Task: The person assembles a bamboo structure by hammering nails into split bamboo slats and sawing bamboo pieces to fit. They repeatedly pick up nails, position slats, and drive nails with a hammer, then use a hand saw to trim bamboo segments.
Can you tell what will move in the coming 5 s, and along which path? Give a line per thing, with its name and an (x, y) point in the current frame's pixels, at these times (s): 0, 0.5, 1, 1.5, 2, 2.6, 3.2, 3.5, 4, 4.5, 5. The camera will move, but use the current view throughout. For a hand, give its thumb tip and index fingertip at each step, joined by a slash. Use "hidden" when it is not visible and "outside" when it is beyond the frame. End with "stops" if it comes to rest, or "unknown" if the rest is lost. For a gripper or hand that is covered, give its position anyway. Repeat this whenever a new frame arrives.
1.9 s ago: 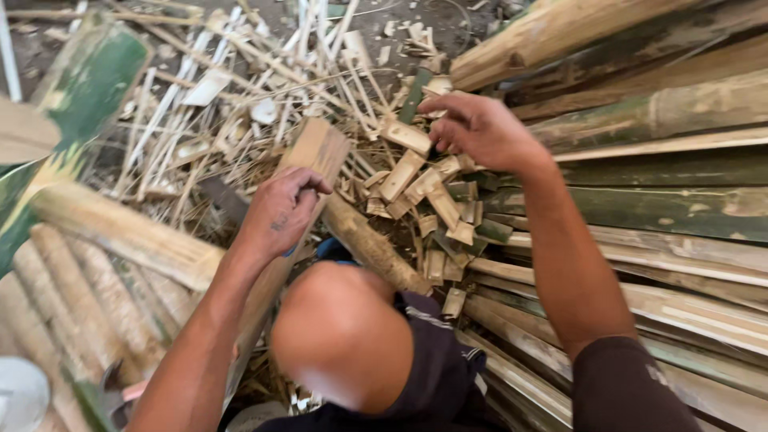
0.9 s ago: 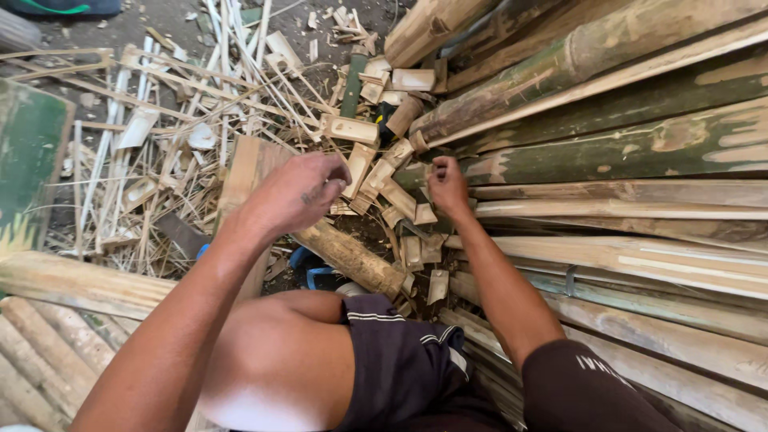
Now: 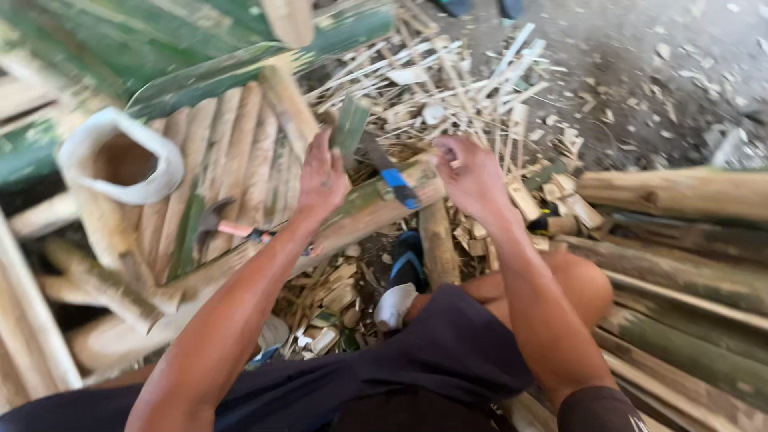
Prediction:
machete with blue handle: (385, 168) (410, 157) (428, 131) (422, 164) (410, 166) (412, 160) (424, 134) (414, 164) (391, 158) (389, 179) (411, 179)
small green bamboo piece: (349, 127) (345, 176) hidden hidden hidden hidden hidden hidden (311, 204) (306, 197) (307, 196)
claw hammer with orange and black handle: (250, 233) (250, 233) (250, 233) (250, 233) (250, 233) (250, 233) (250, 233) (250, 233) (233, 246) stops
left hand: (342, 154)/(331, 134) (340, 201)/(333, 179) (374, 197)/(376, 205) (389, 201)/(390, 203) (398, 200)/(393, 209) (390, 206)/(387, 208) (391, 205)/(387, 204) (355, 220)/(353, 212) (320, 227)/(296, 206) (326, 234)/(308, 206) (326, 233)/(309, 206)
right hand: (437, 159)/(441, 141) (425, 191)/(430, 177) (441, 216)/(452, 194) (436, 221)/(446, 212) (434, 222)/(443, 210) (432, 215)/(441, 205) (438, 216)/(450, 208) (432, 219)/(445, 209) (410, 206)/(415, 193) (409, 186)/(416, 183) (410, 175)/(420, 167)

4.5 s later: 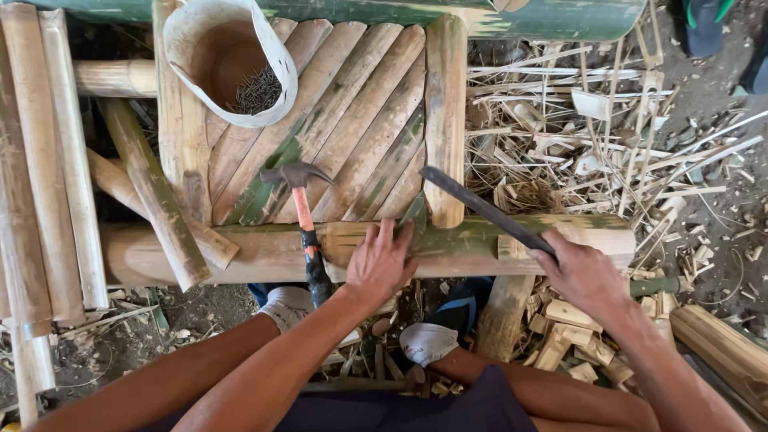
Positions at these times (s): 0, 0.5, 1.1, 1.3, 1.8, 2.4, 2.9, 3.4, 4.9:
machete with blue handle: (498, 218) (522, 230) (514, 219) (566, 227) (577, 265) (578, 240) (540, 230) (593, 267) (654, 245)
small green bamboo piece: (414, 215) (413, 212) (412, 213) (412, 217) (406, 241) (516, 239) (515, 244) (519, 237) (500, 239)
left hand: (415, 265)/(407, 221) (414, 261)/(407, 220) (416, 257)/(403, 216) (408, 254)/(407, 217) (403, 222)/(421, 221) (500, 258)/(502, 254) (503, 258)/(504, 266) (498, 257)/(502, 267) (475, 238)/(488, 229)
right hand: (535, 258)/(541, 253) (544, 246)/(550, 234) (534, 234)/(552, 229) (577, 240)/(593, 239) (590, 324)/(605, 326) (549, 314)/(562, 308) (531, 302)/(546, 290) (560, 310)/(571, 303) (581, 339)/(607, 324)

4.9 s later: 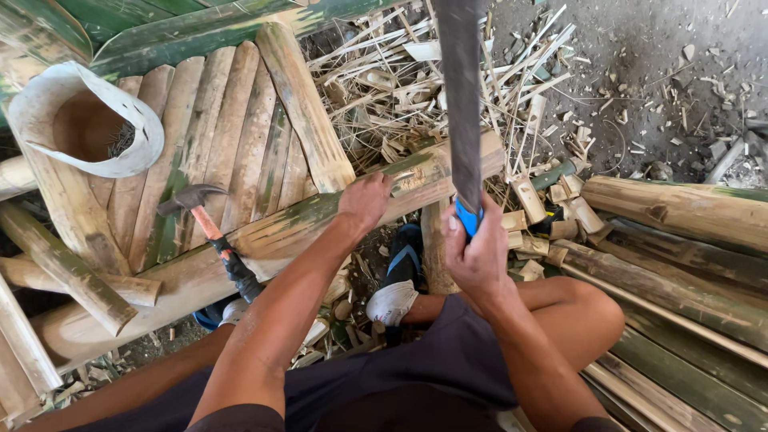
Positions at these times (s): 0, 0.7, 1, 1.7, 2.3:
machete with blue handle: (463, 120) (418, 161) (430, 105) (411, 167) (417, 159)
small green bamboo piece: (395, 182) hidden hidden (302, 177) (318, 178)
left hand: (372, 189)/(383, 179) (375, 190)/(380, 183) (378, 187)/(383, 178) (291, 171)/(302, 167) (314, 192)/(318, 166)
right hand: (451, 220)/(466, 200) (434, 207)/(445, 195) (449, 205)/(458, 194) (427, 225)/(438, 219) (430, 213)/(441, 196)

